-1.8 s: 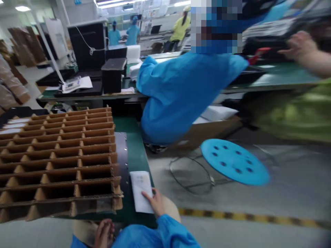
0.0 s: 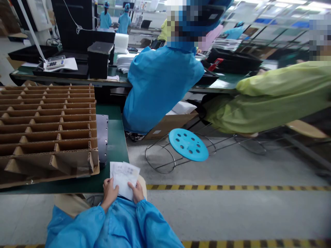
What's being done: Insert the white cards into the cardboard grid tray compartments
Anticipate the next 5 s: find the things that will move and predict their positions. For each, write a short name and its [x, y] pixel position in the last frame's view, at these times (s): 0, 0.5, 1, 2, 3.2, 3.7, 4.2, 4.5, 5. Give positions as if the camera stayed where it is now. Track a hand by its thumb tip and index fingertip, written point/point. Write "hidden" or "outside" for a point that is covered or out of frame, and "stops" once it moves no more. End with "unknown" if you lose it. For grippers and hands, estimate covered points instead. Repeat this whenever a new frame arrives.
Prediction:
stack of white cards: [126, 180] [130, 182] [135, 193] [95, 198] hidden outside outside outside outside
left hand: [116, 187]/[113, 179] [122, 179]/[121, 180] [125, 189]/[126, 189] [87, 204]/[85, 195] unknown
right hand: [129, 183]/[130, 179] [134, 185]/[134, 181] [141, 197]/[140, 189] [98, 202]/[97, 198] unknown

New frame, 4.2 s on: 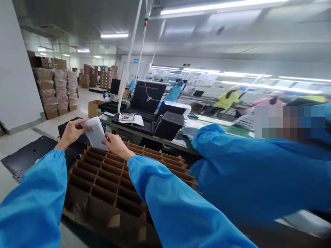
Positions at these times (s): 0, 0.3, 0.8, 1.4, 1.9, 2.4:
stack of white cards: [96, 133] [96, 132] [101, 135] [102, 142] [102, 143] [102, 146]
left hand: [92, 127]/[89, 120] [94, 127]/[92, 120] [103, 129]/[101, 124] [102, 140]/[101, 140] [103, 141]/[100, 141] [99, 148]/[98, 152]
right hand: [103, 142]/[103, 141] [102, 141]/[103, 142] [105, 145]/[107, 145] [106, 144]/[104, 141] [106, 143]/[104, 145] [104, 150]/[103, 152]

